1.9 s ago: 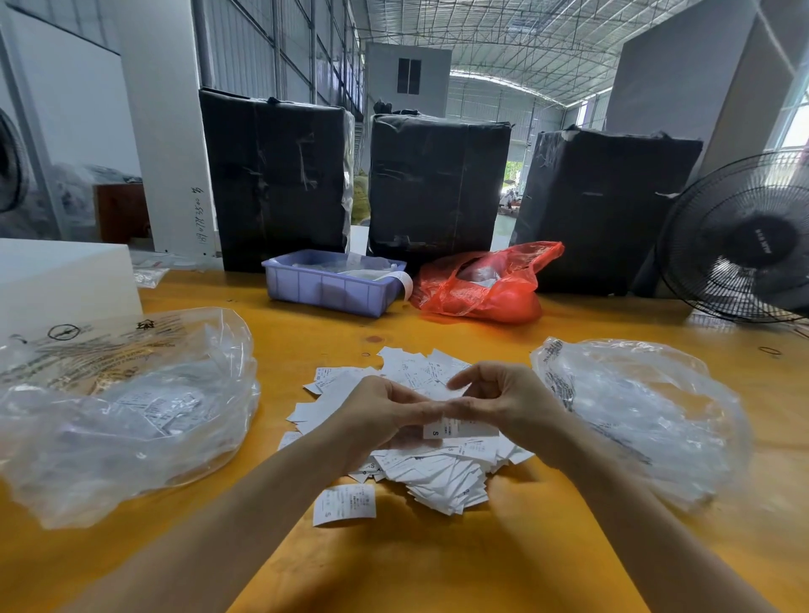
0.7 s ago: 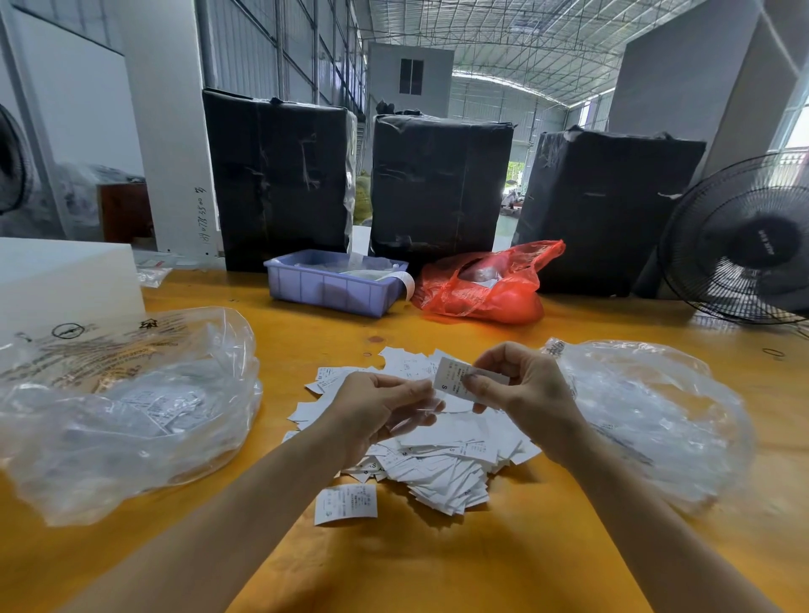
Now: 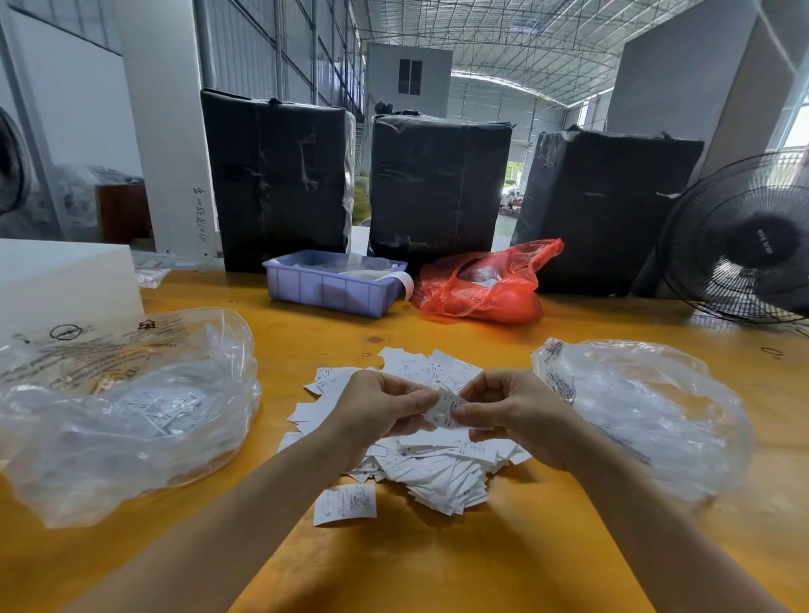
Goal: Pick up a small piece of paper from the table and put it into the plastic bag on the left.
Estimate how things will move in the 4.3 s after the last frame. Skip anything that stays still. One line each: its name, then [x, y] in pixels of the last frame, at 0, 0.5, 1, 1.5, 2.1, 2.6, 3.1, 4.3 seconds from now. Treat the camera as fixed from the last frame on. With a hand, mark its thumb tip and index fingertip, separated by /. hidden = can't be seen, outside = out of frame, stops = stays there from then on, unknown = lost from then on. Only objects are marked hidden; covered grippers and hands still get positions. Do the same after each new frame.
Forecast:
small white printed paper label: [445, 409] [439, 424] [427, 414] [437, 393] [428, 419] [432, 432] [438, 436] hidden
small clear plastic sleeve: [436, 415] [439, 424] [427, 414] [437, 393] [428, 419] [432, 432] [438, 436] hidden
left hand: [438, 396]/[440, 399] [449, 403]/[445, 411] [438, 390]/[437, 393] [433, 385]/[428, 388] [432, 388]/[432, 393] [432, 391]/[434, 405] [438, 387]/[438, 404] [198, 359]/[175, 354]
right hand: [453, 420]/[459, 409] [445, 424]/[449, 401] [437, 386]/[439, 360] [443, 393]/[443, 342] [434, 408]/[432, 376] [442, 399]/[440, 399] [445, 395]/[439, 401] [598, 406]/[609, 417]

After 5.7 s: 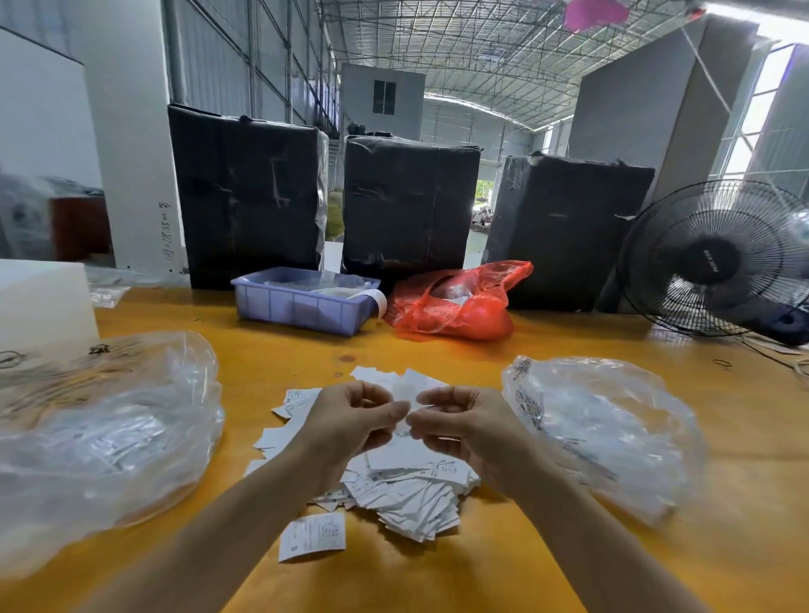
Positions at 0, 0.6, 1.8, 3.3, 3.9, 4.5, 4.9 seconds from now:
small white printed paper label: hidden hidden [431, 416] [447, 394] [447, 379] [436, 390] [437, 389]
small clear plastic sleeve: [408, 423] [399, 422] [388, 422] [401, 448] [412, 448] stops
left hand: [411, 408]/[393, 403] [387, 414]/[379, 414] [382, 397]/[382, 393] [399, 411]/[401, 412] [414, 422]/[414, 422] stops
right hand: [409, 422]/[412, 405] [422, 413]/[418, 398] [430, 413]/[420, 389] [437, 395]/[436, 380] [430, 387]/[435, 374] [416, 394]/[427, 385] [418, 393]/[430, 389]

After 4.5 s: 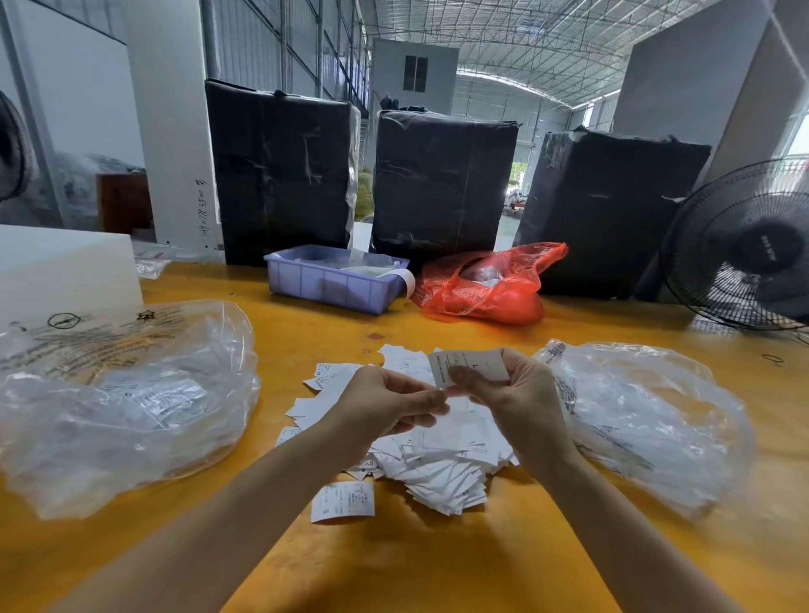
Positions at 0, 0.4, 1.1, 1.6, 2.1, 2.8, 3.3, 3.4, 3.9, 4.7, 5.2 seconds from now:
small white printed paper label: [469, 368] [470, 368] [474, 367] [472, 361] [480, 341] [468, 354] [465, 358] [465, 359] [458, 386] [419, 390] [403, 391]
small clear plastic sleeve: [442, 423] [442, 424] [435, 425] [436, 421] [438, 419] [435, 424] [431, 422] [432, 423] [431, 403] [419, 390] [403, 391]
left hand: [448, 396]/[447, 400] [447, 394]/[446, 401] [438, 390]/[437, 393] [435, 386]/[436, 389] [431, 383]/[432, 386] [436, 388]/[435, 393] [433, 388]/[432, 390] [431, 386]/[432, 391] [429, 379]/[429, 383] [425, 357]/[423, 366] [418, 351]/[415, 358]
right hand: [449, 371]/[459, 363] [451, 370]/[463, 367] [456, 369]/[470, 364] [453, 364]/[464, 359] [460, 346]/[466, 338] [449, 359]/[453, 352] [446, 362]/[449, 357] [446, 363]/[450, 357] [450, 386]/[440, 390] [446, 359]/[438, 338] [425, 377]/[425, 358]

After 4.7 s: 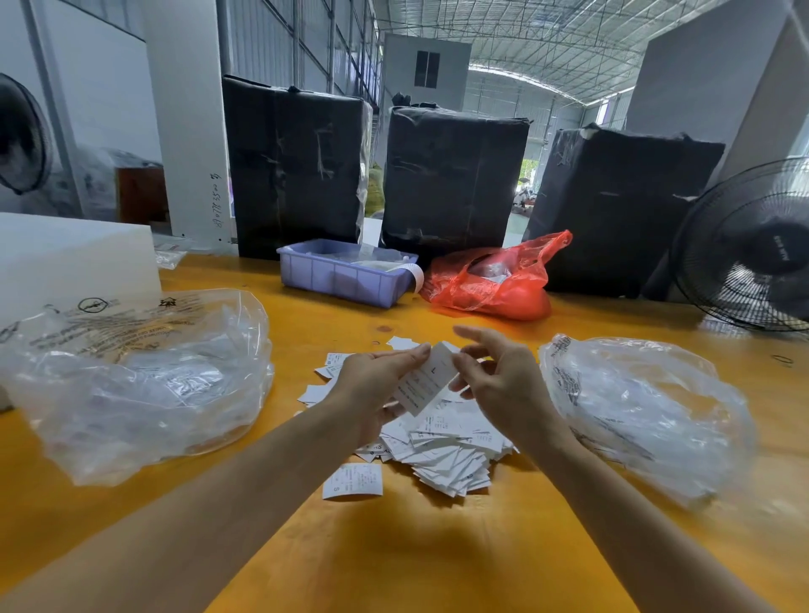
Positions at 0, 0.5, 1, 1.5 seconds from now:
small white printed paper label: [426, 378] [411, 378] [353, 343] [183, 374]
small clear plastic sleeve: [426, 378] [411, 378] [353, 343] [183, 374]
left hand: [432, 347]/[431, 355] [426, 340]/[423, 347] [369, 326]/[361, 330] [182, 358]/[181, 354]
right hand: [453, 349]/[446, 328] [432, 364]/[433, 347] [444, 367]/[435, 358] [481, 402]/[473, 397]

